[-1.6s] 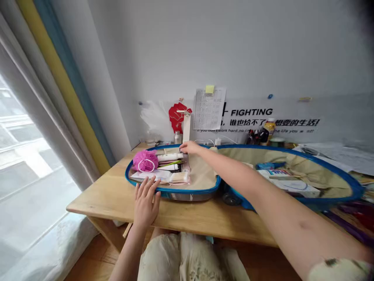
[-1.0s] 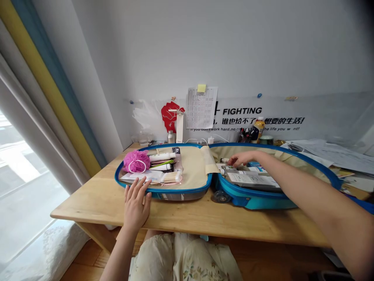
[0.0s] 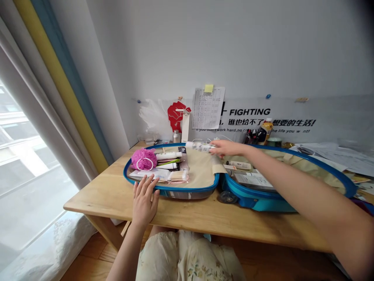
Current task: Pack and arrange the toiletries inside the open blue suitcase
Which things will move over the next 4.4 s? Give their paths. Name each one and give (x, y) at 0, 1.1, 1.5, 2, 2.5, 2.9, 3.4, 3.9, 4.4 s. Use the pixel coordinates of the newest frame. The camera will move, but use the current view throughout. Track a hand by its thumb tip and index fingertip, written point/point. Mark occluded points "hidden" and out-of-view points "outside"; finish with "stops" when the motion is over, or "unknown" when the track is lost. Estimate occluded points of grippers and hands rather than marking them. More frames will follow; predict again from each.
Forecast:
white patterned tube: (199, 146) (163, 168) stops
cream cosmetic bottle: (241, 165) (241, 165) (241, 165) (239, 164) (204, 143) (166, 158) (167, 161) stops
right hand: (208, 151)/(207, 151) (223, 147)/(225, 148) (247, 169)/(242, 166) (237, 169)/(238, 166) (206, 146)/(207, 143) (170, 160)/(169, 158) (185, 146)/(181, 144) (229, 168)/(229, 166) (231, 175)/(231, 172)

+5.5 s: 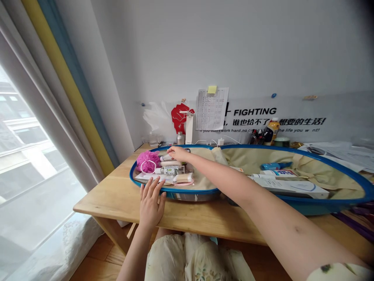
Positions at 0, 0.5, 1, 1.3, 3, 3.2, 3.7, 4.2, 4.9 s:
small white bottle: hidden hidden (257, 174) (244, 158) (164, 164) stops
small pink box: (236, 169) (236, 169) (236, 169) (236, 169) (236, 169) (236, 169) (236, 169) (237, 161) (193, 165)
right hand: (167, 154)/(166, 154) (209, 147)/(210, 148) (257, 176)/(254, 170) (242, 164)/(241, 163) (269, 174)/(264, 171) (270, 178)/(265, 177) (246, 178)/(242, 172) (241, 167)/(240, 163) (198, 163)/(194, 162)

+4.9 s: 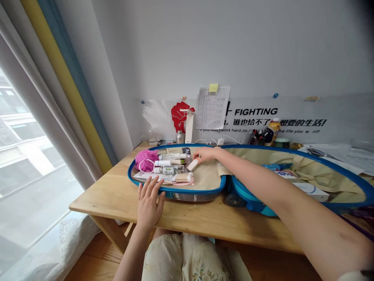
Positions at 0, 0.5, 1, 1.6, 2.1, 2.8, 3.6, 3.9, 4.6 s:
long white box: hidden hidden hidden (251, 157) (173, 145) (167, 149) stops
white toothpaste tube: (280, 175) (280, 175) (280, 175) (280, 175) (280, 175) (280, 175) (274, 175) (268, 172) (205, 137)
right hand: (198, 163)/(194, 162) (199, 152)/(194, 148) unknown

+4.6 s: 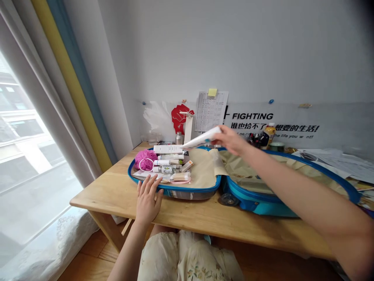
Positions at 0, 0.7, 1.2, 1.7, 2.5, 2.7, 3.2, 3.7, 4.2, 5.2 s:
white toothpaste tube: (202, 138) (157, 173) (153, 173) stops
black cylindrical bottle: hidden hidden hidden (277, 193) (185, 178) (182, 178) stops
small blue bottle: (272, 172) (272, 172) (272, 172) (272, 172) (272, 172) (272, 172) (268, 175) (267, 176) (259, 161) (193, 159)
left hand: (159, 189)/(161, 178) (159, 189)/(161, 179) (159, 189)/(161, 178) (159, 189)/(161, 178) (159, 189)/(160, 176) (160, 189)/(155, 174) (160, 189)/(158, 174) stops
right hand: (211, 135)/(212, 131) (177, 166)/(173, 166) (278, 182)/(272, 178) (281, 195)/(271, 189) (194, 182)/(188, 172) (189, 182)/(183, 174) (206, 155)/(199, 151) (260, 173)/(261, 171) (260, 166)/(259, 164) (192, 164)/(195, 162)

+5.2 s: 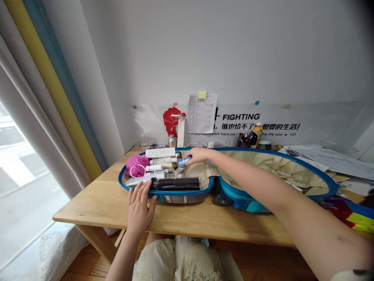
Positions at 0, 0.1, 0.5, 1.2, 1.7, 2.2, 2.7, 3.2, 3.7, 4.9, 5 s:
small blue bottle: (185, 162) (183, 167) (185, 170) (189, 171) stops
white and blue box: (292, 186) (292, 186) (292, 186) (283, 188) (272, 183) (196, 150) (185, 156) (188, 158) stops
small brown hair clip: hidden hidden hidden (237, 176) (237, 176) (237, 176) (237, 176) (237, 176) (237, 176) (226, 173) (226, 173)
right hand: (185, 167)/(188, 164) (184, 170)/(187, 167) (185, 174)/(187, 171) (276, 188)/(265, 182) (273, 191)/(263, 181) (197, 158)/(191, 146) (185, 162)/(184, 152) (218, 151)/(220, 150) (235, 173)/(236, 170) (228, 175)/(224, 172) (227, 176)/(224, 173)

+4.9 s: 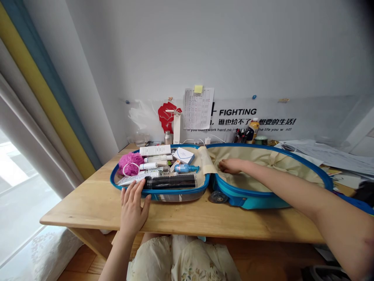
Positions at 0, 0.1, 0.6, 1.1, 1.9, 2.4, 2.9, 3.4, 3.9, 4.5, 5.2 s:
open blue suitcase: (220, 175) (220, 175) (220, 175) (220, 175) (220, 175) (220, 175) (219, 175) (200, 177) (180, 177) (185, 178) (185, 178)
black cylindrical bottle: (171, 182) (171, 182) (171, 182) (171, 182) (171, 182) (171, 182) (171, 182) (171, 182) (171, 182) (119, 183) (196, 155)
small brown hair clip: (222, 169) (222, 169) (224, 168) (214, 144) (190, 160) hidden hidden hidden hidden hidden hidden
left hand: (147, 194)/(144, 179) (147, 194)/(144, 179) (147, 194)/(143, 178) (147, 194)/(144, 178) (147, 194)/(144, 179) (147, 194)/(144, 179) (142, 195)/(143, 180) (114, 196)/(117, 180) (87, 192)/(89, 179) (107, 178)/(108, 171) (193, 164)/(189, 153)
right hand: (225, 171)/(220, 168) (223, 172)/(221, 169) (222, 172)/(222, 169) (212, 146)/(214, 148) (192, 161)/(191, 160) (246, 171)/(252, 174) (265, 197)/(267, 200) (240, 200)/(239, 204) (207, 198)/(206, 198) (257, 190)/(250, 180) (259, 193)/(252, 180)

